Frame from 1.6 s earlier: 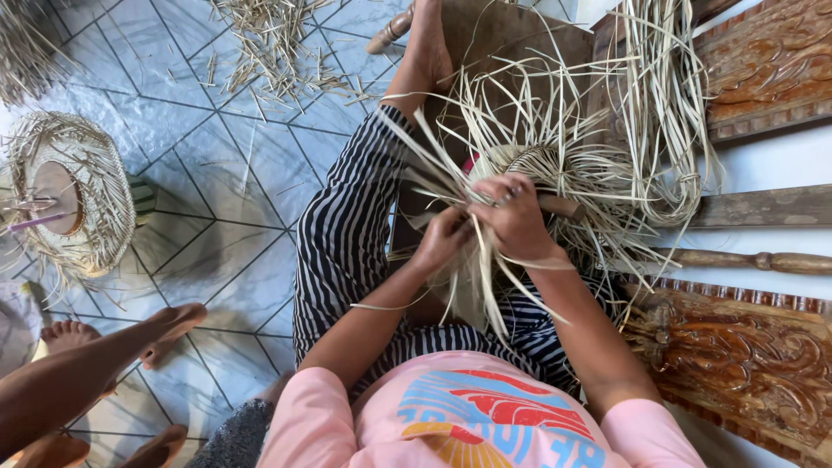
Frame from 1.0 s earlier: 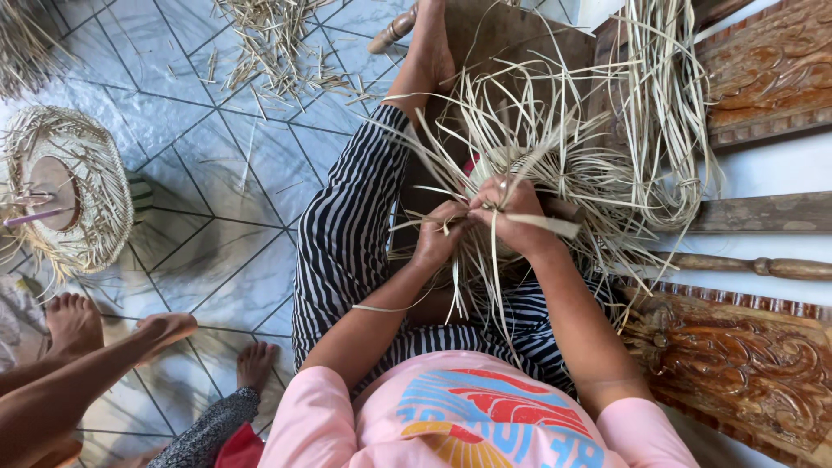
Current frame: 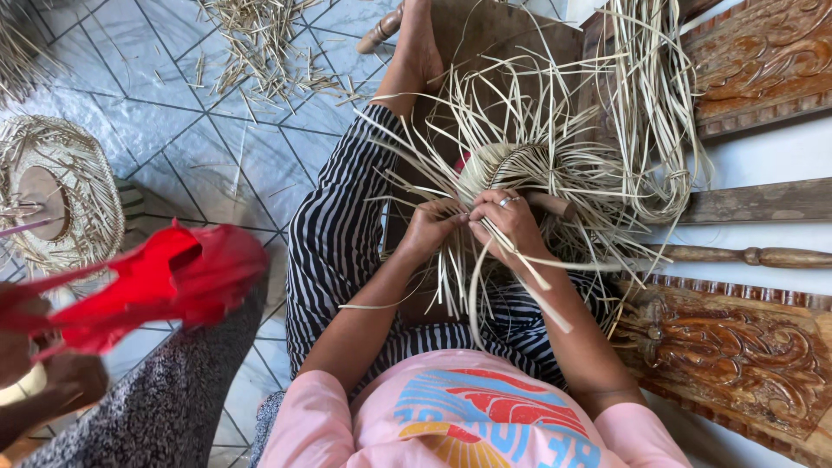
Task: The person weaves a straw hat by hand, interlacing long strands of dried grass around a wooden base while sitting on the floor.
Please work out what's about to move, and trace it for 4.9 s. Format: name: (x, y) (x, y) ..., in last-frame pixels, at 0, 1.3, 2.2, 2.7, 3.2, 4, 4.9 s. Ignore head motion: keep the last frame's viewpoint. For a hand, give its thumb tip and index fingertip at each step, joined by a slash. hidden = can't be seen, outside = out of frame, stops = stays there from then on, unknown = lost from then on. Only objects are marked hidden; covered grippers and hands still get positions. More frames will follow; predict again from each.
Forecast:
right hand: (470, 221)/(474, 219) (444, 207)/(449, 200) (479, 223)/(476, 221) (458, 210)/(465, 203) (479, 226)/(481, 222) (473, 210)/(475, 212) (467, 218)/(472, 216)

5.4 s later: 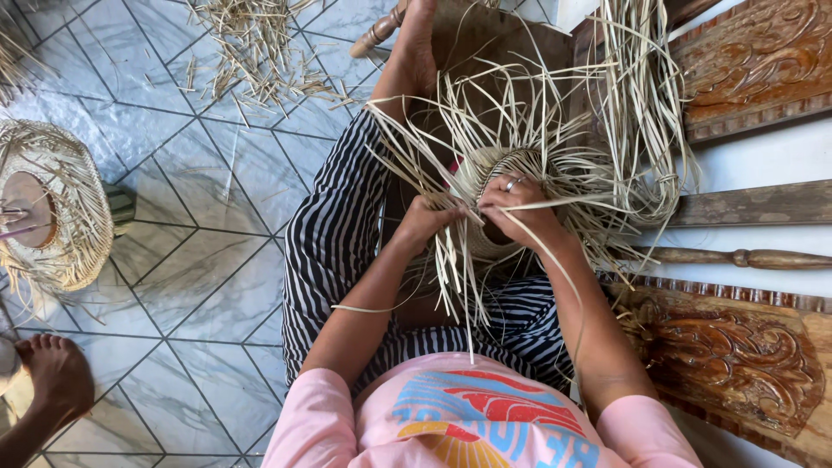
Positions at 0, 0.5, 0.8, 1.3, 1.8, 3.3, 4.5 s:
right hand: (478, 207)/(481, 204) (475, 217)/(479, 212) (476, 217)/(480, 215) (457, 194)/(459, 196) (459, 202)/(469, 199) (459, 187)/(464, 185) (456, 194)/(461, 180)

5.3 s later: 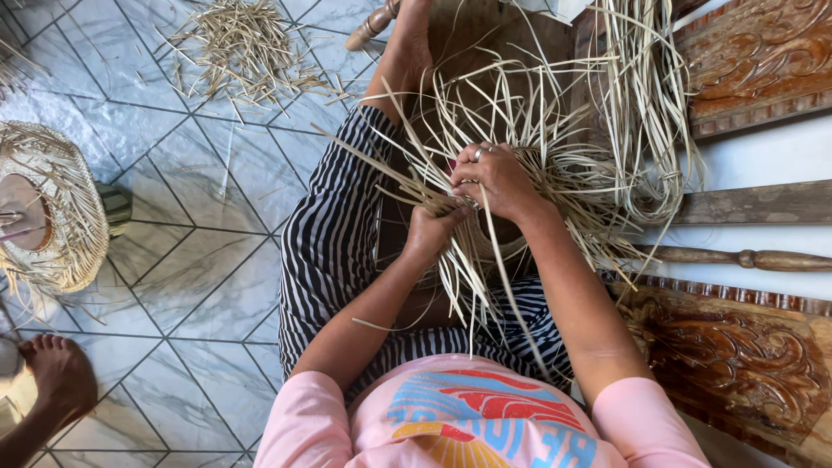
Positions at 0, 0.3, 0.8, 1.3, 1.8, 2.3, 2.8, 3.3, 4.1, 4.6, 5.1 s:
right hand: (452, 193)/(457, 189) (466, 223)/(471, 218) (488, 207)/(488, 202) (454, 190)/(462, 185) (455, 147)/(452, 139) (473, 197)/(469, 190) (472, 205)/(476, 199) (470, 211)/(473, 202) (477, 230)/(485, 227) (484, 250)/(487, 252) (502, 192)/(503, 192)

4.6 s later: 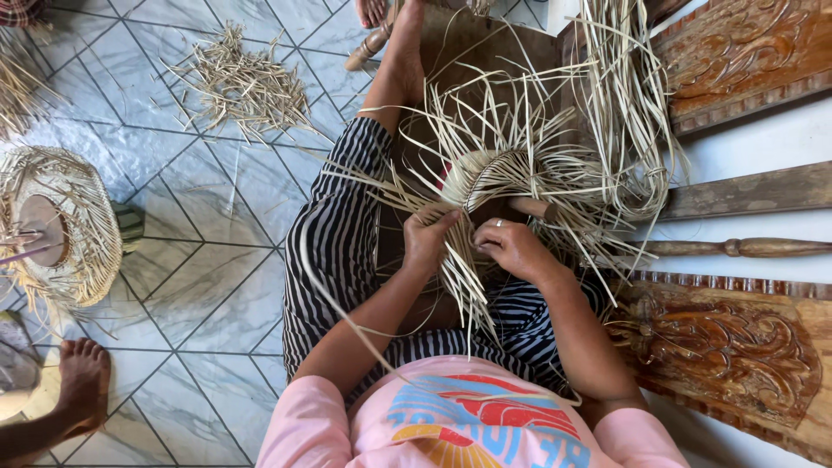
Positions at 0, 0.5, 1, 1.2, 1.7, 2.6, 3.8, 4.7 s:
right hand: (476, 247)/(479, 249) (488, 188)/(489, 189) (463, 199)/(465, 185) (460, 203)/(459, 194) (476, 221)/(478, 216) (457, 240)/(453, 240) (449, 191)/(455, 191) (451, 188)/(458, 189)

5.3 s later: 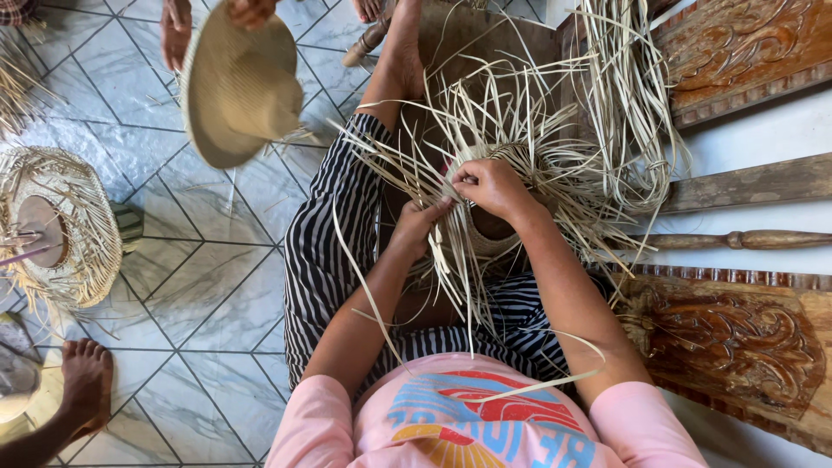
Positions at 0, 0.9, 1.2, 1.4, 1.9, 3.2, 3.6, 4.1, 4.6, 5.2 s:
left hand: (452, 197)/(450, 197) (460, 211)/(454, 202) (467, 207)/(459, 194) (465, 204)/(458, 194) (458, 204)/(455, 192) (459, 211)/(451, 204) (431, 195)/(438, 207) (427, 220)/(425, 204) (431, 226)/(426, 223) (432, 227)/(425, 223)
right hand: (455, 192)/(456, 185) (472, 218)/(465, 193) (469, 216)/(466, 188) (468, 214)/(462, 189) (471, 215)/(463, 188) (473, 220)/(464, 215) (459, 227)/(446, 194) (432, 214)/(435, 188) (436, 205)/(452, 167) (433, 228)/(430, 218)

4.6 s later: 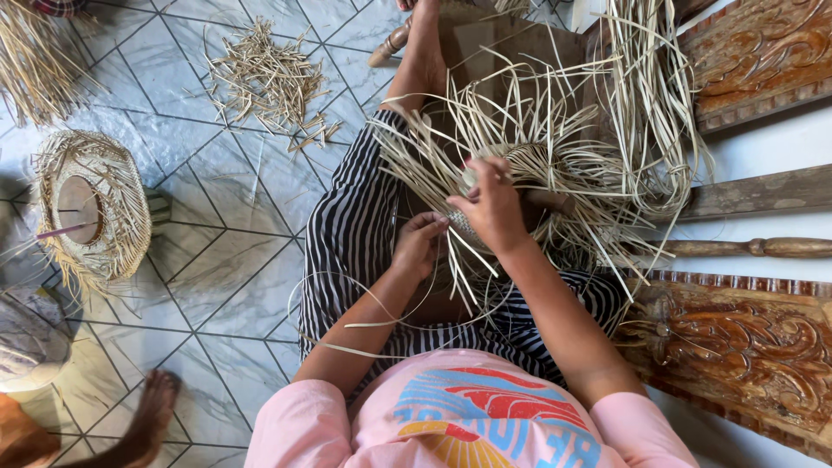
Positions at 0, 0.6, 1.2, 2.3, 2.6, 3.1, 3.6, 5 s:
left hand: (446, 220)/(441, 218) (447, 221)/(440, 217) (450, 220)/(443, 217) (456, 212)/(451, 211) (455, 215)/(452, 213) (460, 213)/(456, 208) stops
right hand: (451, 198)/(469, 160) (448, 220)/(445, 211) (454, 236)/(454, 228) (463, 220)/(460, 215) (459, 221)/(452, 206) (466, 219)/(466, 214) (462, 221)/(461, 215) (479, 209)/(478, 205)

